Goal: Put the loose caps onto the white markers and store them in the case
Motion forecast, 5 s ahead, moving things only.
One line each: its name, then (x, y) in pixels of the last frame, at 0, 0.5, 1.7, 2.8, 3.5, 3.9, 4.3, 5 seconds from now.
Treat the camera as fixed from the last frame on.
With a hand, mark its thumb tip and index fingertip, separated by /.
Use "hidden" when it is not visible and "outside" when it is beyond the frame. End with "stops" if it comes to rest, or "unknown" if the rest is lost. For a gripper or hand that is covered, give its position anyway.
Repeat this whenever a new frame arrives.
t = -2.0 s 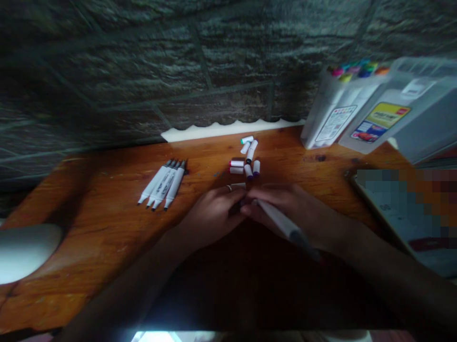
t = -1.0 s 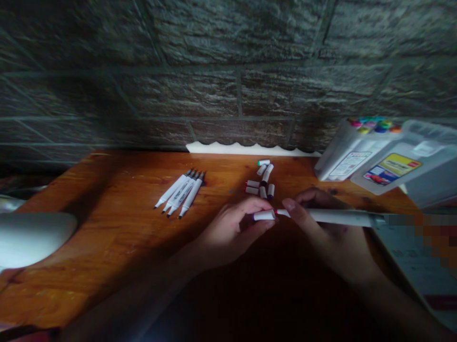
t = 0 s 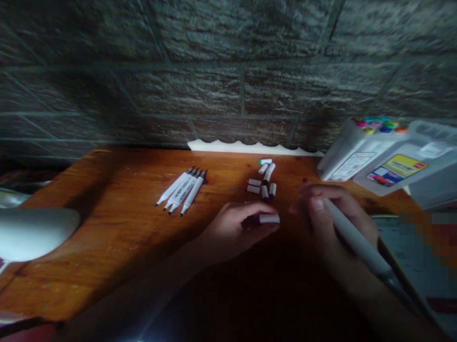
white marker with red tips: (355, 238) (311, 223) (325, 227) (325, 224) (328, 221) (328, 222) (323, 221) (323, 224)
left hand: (275, 226)/(277, 217) (273, 225)/(273, 219) (273, 225)/(278, 214) (272, 220)/(266, 208) (275, 223)/(276, 211) (272, 221)/(274, 201) (270, 224)/(275, 204) (271, 226)/(277, 209)
right hand: (302, 199)/(298, 195) (273, 210)/(280, 190) (280, 208)/(283, 193) (281, 207)/(285, 194) (283, 203)/(287, 195) (283, 204)/(286, 196) (277, 212)/(283, 198) (274, 215)/(279, 199)

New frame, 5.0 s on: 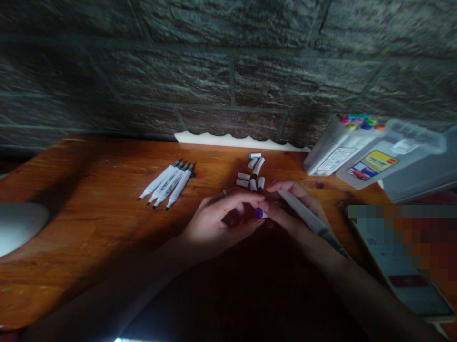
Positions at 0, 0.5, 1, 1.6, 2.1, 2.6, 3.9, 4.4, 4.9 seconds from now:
white marker with red tips: (307, 217) (306, 217) (293, 226) (302, 216) (309, 209) (311, 211) (307, 211) (307, 218) (304, 220)
white cap with purple end: (261, 214) (260, 214) (265, 211) (271, 207) (267, 209) (267, 210) (266, 213) (268, 219) (268, 222)
left hand: (259, 220)/(265, 203) (259, 221)/(267, 203) (255, 228)/(269, 211) (258, 217)/(261, 209) (258, 217)/(263, 209) (258, 216)/(264, 209) (260, 220)/(265, 212) (263, 225)/(269, 219) (262, 226)/(268, 220)
right hand: (262, 209)/(267, 194) (261, 208)/(265, 195) (257, 215)/(256, 208) (260, 209)/(266, 192) (271, 197)/(272, 186) (270, 201)/(273, 188) (267, 204)/(269, 192) (267, 208)/(266, 198) (265, 209)/(263, 202)

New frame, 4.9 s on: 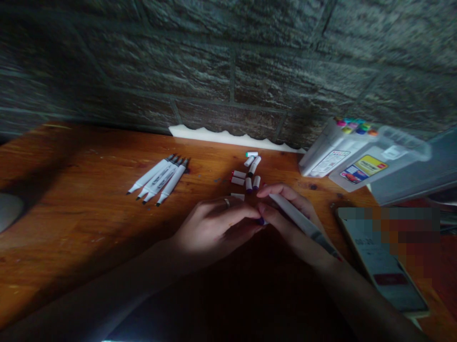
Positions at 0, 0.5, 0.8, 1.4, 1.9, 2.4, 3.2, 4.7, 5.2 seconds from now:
white marker with red tips: (298, 219) (293, 223) (293, 222) (292, 223) (293, 222) (298, 216) (306, 212) (309, 216) (312, 210)
white cap with purple end: (263, 221) (263, 229) (263, 228) (263, 228) (264, 228) (267, 220) (261, 206) (254, 205) (257, 203)
left hand: (257, 225)/(263, 219) (257, 233)/(263, 229) (258, 234)/(263, 228) (257, 232)/(264, 228) (257, 231)/(264, 229) (257, 224)/(264, 218) (253, 211)/(255, 204) (249, 199)/(243, 217) (253, 207)/(244, 223)
right hand: (260, 208)/(259, 201) (258, 209)/(253, 205) (259, 210)/(254, 205) (258, 210)/(253, 206) (259, 209)/(253, 205) (265, 200)/(260, 197) (270, 193)/(269, 190) (267, 197)/(271, 190) (272, 192)/(274, 186)

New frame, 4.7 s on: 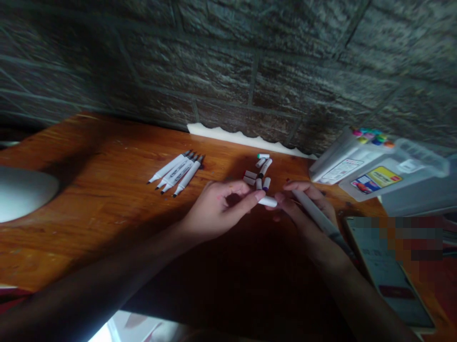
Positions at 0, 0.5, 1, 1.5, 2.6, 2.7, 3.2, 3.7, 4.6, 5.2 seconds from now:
white marker with red tips: (320, 218) (323, 212) (327, 210) (308, 216) (312, 208) (312, 210) (314, 218) (313, 214) (316, 213) (308, 214)
white cap with purple end: (268, 201) (271, 200) (256, 209) (256, 209) (268, 199) (265, 201) (266, 208) (267, 204) (268, 200) (265, 206)
left hand: (263, 196)/(255, 213) (265, 204)/(255, 219) (259, 198)/(248, 213) (251, 191)/(246, 198) (266, 214)/(269, 187) (267, 213)/(273, 198) (259, 210)/(269, 203) (263, 208)/(268, 196) (266, 206)/(265, 198) (269, 213)/(268, 203)
right hand: (280, 196)/(284, 189) (285, 191)/(287, 186) (294, 187)/(295, 183) (275, 198)/(280, 187) (278, 197)/(283, 189) (276, 199)/(279, 194) (271, 202)/(282, 196) (274, 197)/(281, 193) (276, 197)/(285, 193) (271, 199)/(276, 197)

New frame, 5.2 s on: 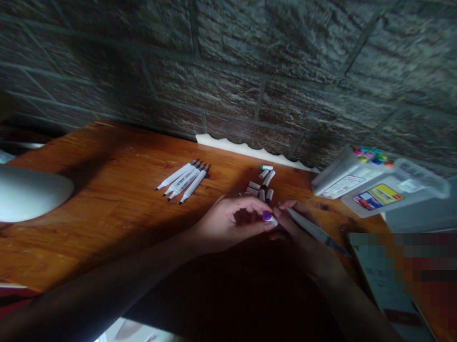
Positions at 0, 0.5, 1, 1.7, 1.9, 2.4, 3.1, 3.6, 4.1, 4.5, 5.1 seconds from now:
white marker with red tips: (311, 228) (336, 215) (328, 215) (327, 234) (318, 240) (316, 238) (322, 229) (315, 239) (325, 215) (329, 220) (324, 215)
white cap with purple end: (270, 219) (269, 204) (266, 208) (256, 197) (254, 198) (256, 202) (253, 197) (256, 203) (256, 201) (260, 210) (258, 211)
left hand: (273, 225)/(272, 215) (269, 213)/(270, 204) (268, 213)/(271, 201) (259, 186)/(262, 193) (260, 186)/(256, 203) (261, 191)/(261, 209) (259, 184)/(251, 206) (262, 191)/(260, 209) (261, 188)/(258, 208) (268, 212)/(271, 217) (252, 185)/(257, 183)
right hand: (275, 211)/(280, 210) (313, 194)/(303, 204) (304, 196)/(298, 204) (293, 217)/(291, 209) (282, 224)/(282, 212) (277, 224)/(276, 211) (285, 214)/(284, 202) (278, 225)/(276, 212) (294, 205)/(294, 196) (293, 206)/(295, 197) (296, 204)/(295, 198)

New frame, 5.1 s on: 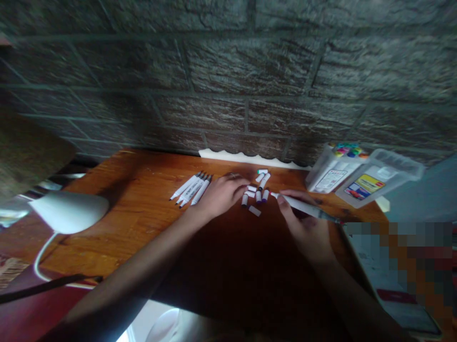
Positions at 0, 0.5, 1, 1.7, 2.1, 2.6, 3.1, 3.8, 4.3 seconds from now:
white marker with red tips: (304, 207) (306, 197) (304, 203) (303, 203) (281, 206) (220, 150) (230, 165) (258, 188) (258, 191)
white cap with red end: (249, 194) (249, 194) (250, 194) (256, 202) (260, 211) hidden hidden (244, 196) (245, 197)
white cap with red end: (251, 188) (251, 188) (251, 188) (251, 188) (251, 188) hidden hidden (294, 166) (290, 176)
left hand: (248, 189)/(253, 187) (254, 194)/(257, 196) (250, 197)/(254, 197) (257, 210)/(261, 204) (262, 218)/(271, 208) (229, 173)/(228, 167) (231, 182)/(235, 176) (250, 193)/(256, 198) (250, 195)/(256, 197)
right hand: (281, 200)/(281, 196) (292, 190)/(288, 188) (284, 198)/(284, 198) (284, 200)/(285, 204) (266, 212)/(265, 209) (253, 182)/(254, 182) (246, 182)/(249, 181) (291, 172)/(297, 162) (290, 178)/(293, 171)

